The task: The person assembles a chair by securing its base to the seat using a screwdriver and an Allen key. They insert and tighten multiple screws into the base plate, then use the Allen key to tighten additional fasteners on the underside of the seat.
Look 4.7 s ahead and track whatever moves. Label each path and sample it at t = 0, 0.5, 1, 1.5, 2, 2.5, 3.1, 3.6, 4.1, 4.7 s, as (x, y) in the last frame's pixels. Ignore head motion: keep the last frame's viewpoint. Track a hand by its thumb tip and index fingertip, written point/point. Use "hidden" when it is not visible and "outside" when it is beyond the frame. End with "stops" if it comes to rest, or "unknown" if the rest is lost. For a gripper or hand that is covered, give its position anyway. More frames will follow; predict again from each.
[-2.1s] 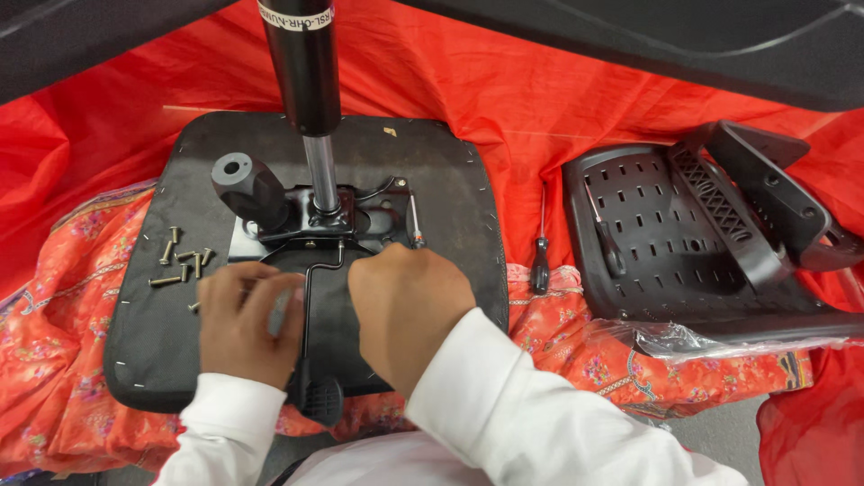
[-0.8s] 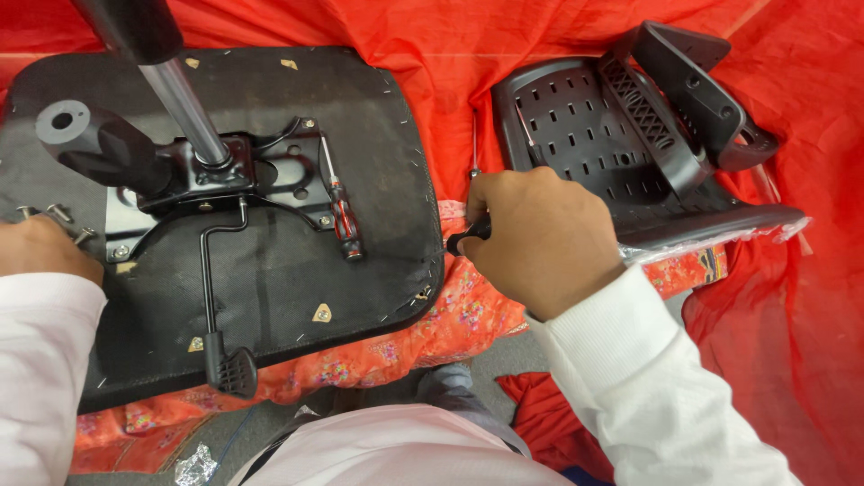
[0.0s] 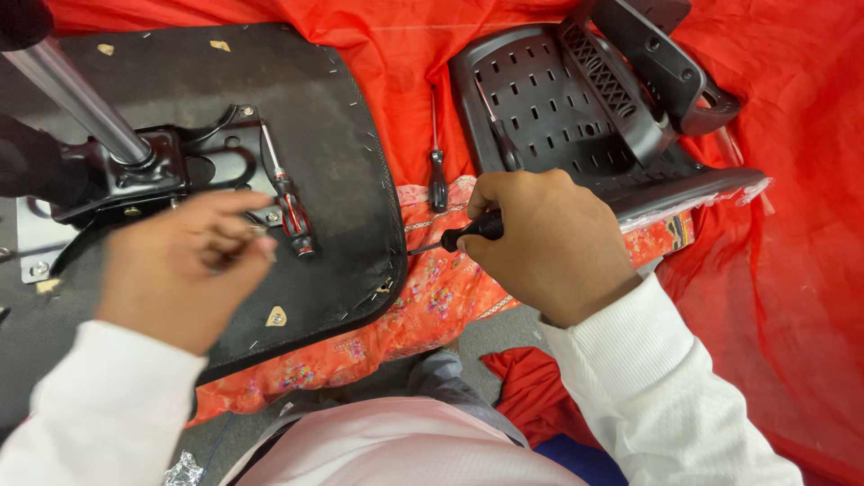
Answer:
black-handled screwdriver: (464, 235) (468, 228) (462, 239) (442, 246) (435, 239) (435, 250) hidden hidden hidden hidden
silver screw: (257, 232) (386, 263) (403, 272) (402, 271) (403, 271) (403, 277) hidden hidden hidden hidden
left hand: (271, 249)/(268, 204) (385, 269)/(396, 257) (399, 280)/(406, 267) (404, 275)/(404, 266) (402, 280)/(405, 270) (401, 282)/(405, 273) (401, 287)/(397, 280) (397, 292)/(399, 285) (397, 303)/(387, 292) (397, 295)/(396, 272)
right hand: (469, 243)/(482, 218) (475, 238)/(484, 212) (468, 247)/(478, 216) (454, 250)/(456, 224) (451, 245)/(438, 216) (450, 249)/(440, 233) (441, 290)/(414, 288) (435, 319)/(401, 316) (447, 336)/(411, 328) (404, 261)/(419, 242)

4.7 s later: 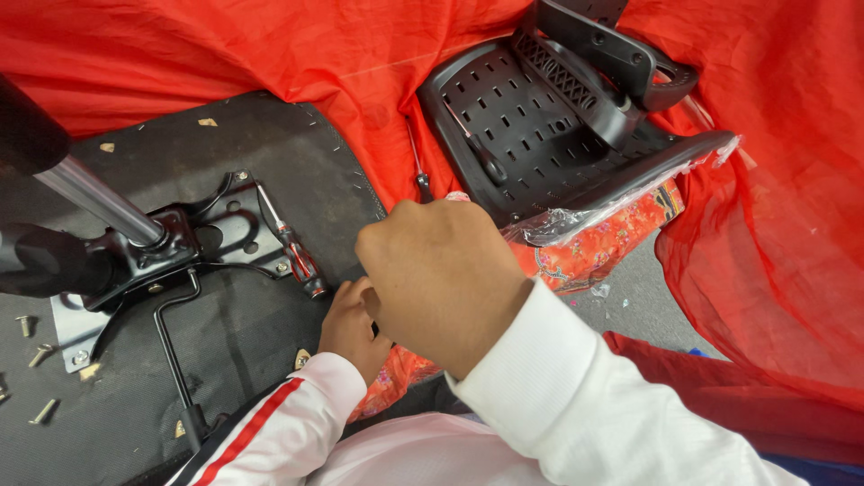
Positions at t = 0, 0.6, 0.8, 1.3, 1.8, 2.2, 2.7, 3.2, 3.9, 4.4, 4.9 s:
right hand: (388, 293)/(398, 272) (383, 293)/(379, 252) (355, 301)/(358, 276) (350, 265)/(380, 244) (328, 277)/(378, 249) (353, 292)/(371, 251) (384, 300)/(374, 251) (373, 288)/(369, 257) (367, 283)/(393, 247) (386, 289)/(387, 253) (385, 298)/(376, 265)

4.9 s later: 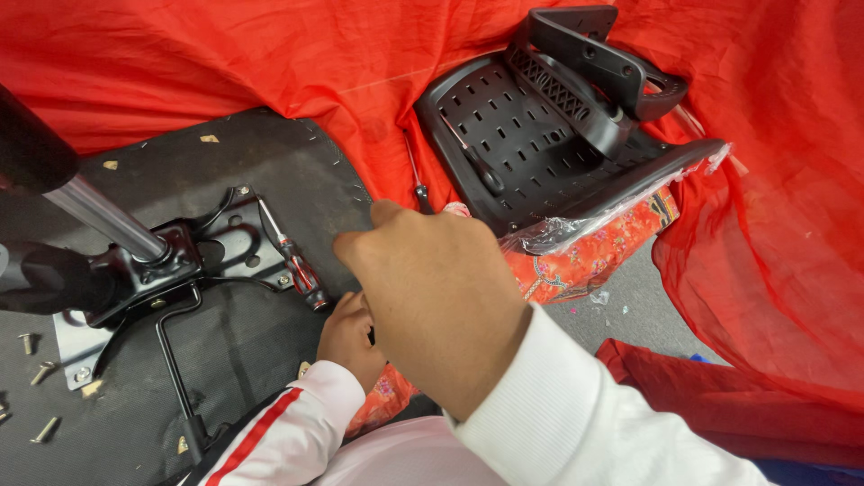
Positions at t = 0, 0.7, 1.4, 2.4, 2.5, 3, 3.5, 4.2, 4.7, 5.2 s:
right hand: (383, 306)/(374, 274) (337, 292)/(400, 259) (368, 290)/(395, 274) (354, 265)/(407, 270) (341, 291)/(408, 266) (340, 304)/(388, 259) (347, 305)/(379, 256) (355, 290)/(390, 273) (355, 272)/(391, 267) (356, 272)/(396, 261)

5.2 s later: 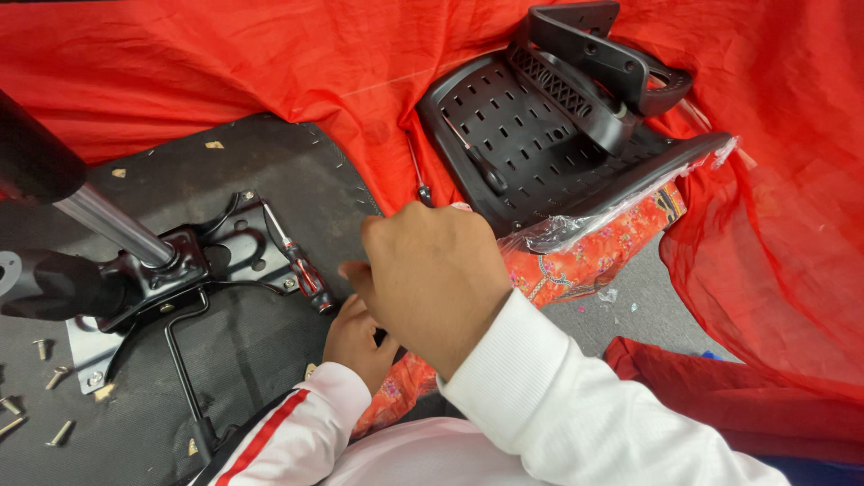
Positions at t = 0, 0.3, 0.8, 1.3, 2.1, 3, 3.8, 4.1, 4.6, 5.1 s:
left hand: (402, 329)/(400, 320) (395, 326)/(398, 311) (402, 324)/(400, 305) (401, 324)/(398, 300) (399, 324)/(400, 308) (402, 323)/(401, 312) (406, 330)/(402, 327) (406, 328)/(400, 305) (404, 331)/(401, 314) (404, 334)/(401, 321)
right hand: (360, 274)/(399, 262) (382, 297)/(380, 262) (366, 292)/(389, 265) (343, 283)/(384, 269) (380, 296)/(370, 266) (362, 271)/(402, 243) (345, 262)/(389, 256) (361, 295)/(377, 276) (356, 296)/(392, 271) (353, 264)/(409, 268)

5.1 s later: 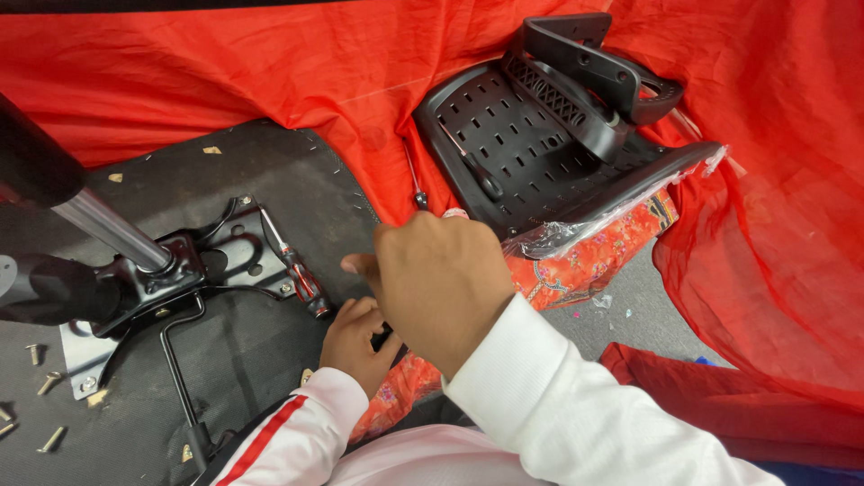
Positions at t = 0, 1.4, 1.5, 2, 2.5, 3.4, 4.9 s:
right hand: (351, 269)/(407, 273) (356, 277)/(394, 264) (378, 306)/(392, 260) (394, 318)/(391, 266) (374, 312)/(377, 265) (369, 288)/(404, 251) (384, 306)/(381, 269)

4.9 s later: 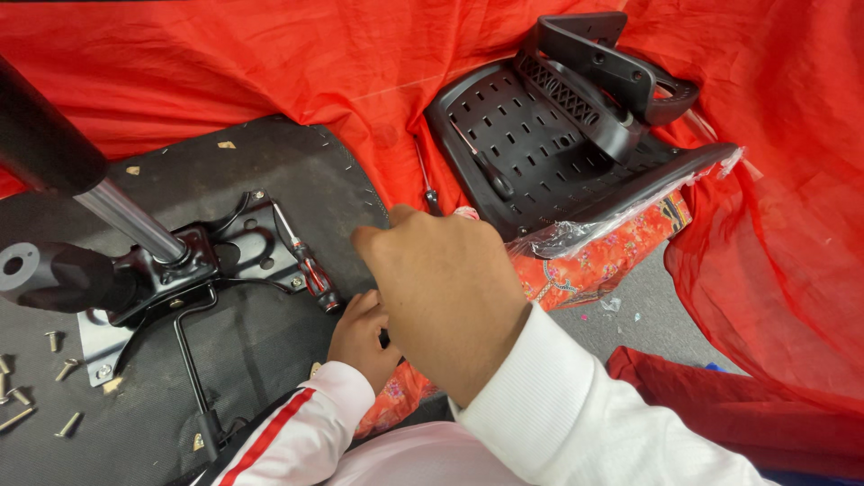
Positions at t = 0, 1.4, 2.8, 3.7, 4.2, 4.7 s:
right hand: (398, 305)/(395, 268) (375, 299)/(404, 277) (404, 274)/(411, 264) (400, 294)/(400, 273) (400, 305)/(402, 276) (371, 291)/(411, 279)

